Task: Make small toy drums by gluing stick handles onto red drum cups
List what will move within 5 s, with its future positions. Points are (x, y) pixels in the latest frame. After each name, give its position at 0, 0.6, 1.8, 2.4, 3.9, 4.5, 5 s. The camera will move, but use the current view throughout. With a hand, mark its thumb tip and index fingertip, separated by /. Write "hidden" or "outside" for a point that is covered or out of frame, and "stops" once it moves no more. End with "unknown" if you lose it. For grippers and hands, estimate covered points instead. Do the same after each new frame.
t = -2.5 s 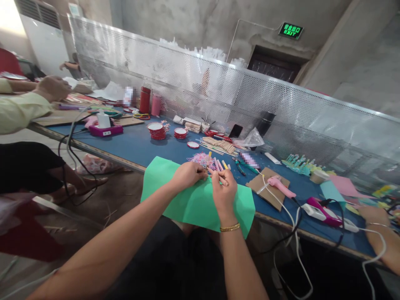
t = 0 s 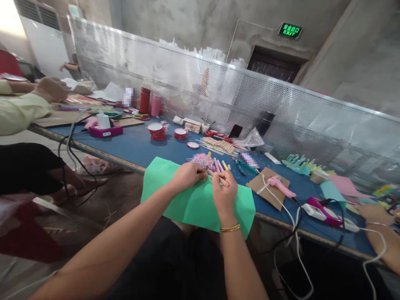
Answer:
thin wooden stick: (219, 178) (220, 178) (224, 175) (224, 174) (225, 169) (219, 168) (217, 169)
right hand: (217, 174)/(217, 181) (218, 174)/(217, 181) (221, 171)/(219, 175) (220, 169)/(218, 170) (219, 163)/(220, 168) (213, 166)/(211, 164) (211, 168)/(210, 164)

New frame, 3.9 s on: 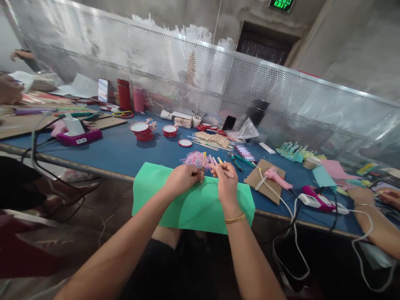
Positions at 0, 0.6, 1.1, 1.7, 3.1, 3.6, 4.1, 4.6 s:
thin wooden stick: (223, 170) (215, 169) (213, 170) (213, 171) (224, 170) stops
right hand: (216, 164)/(216, 169) (209, 167)/(206, 165) (207, 170)/(205, 166) (206, 171)/(205, 166) (221, 163)/(212, 165) unknown

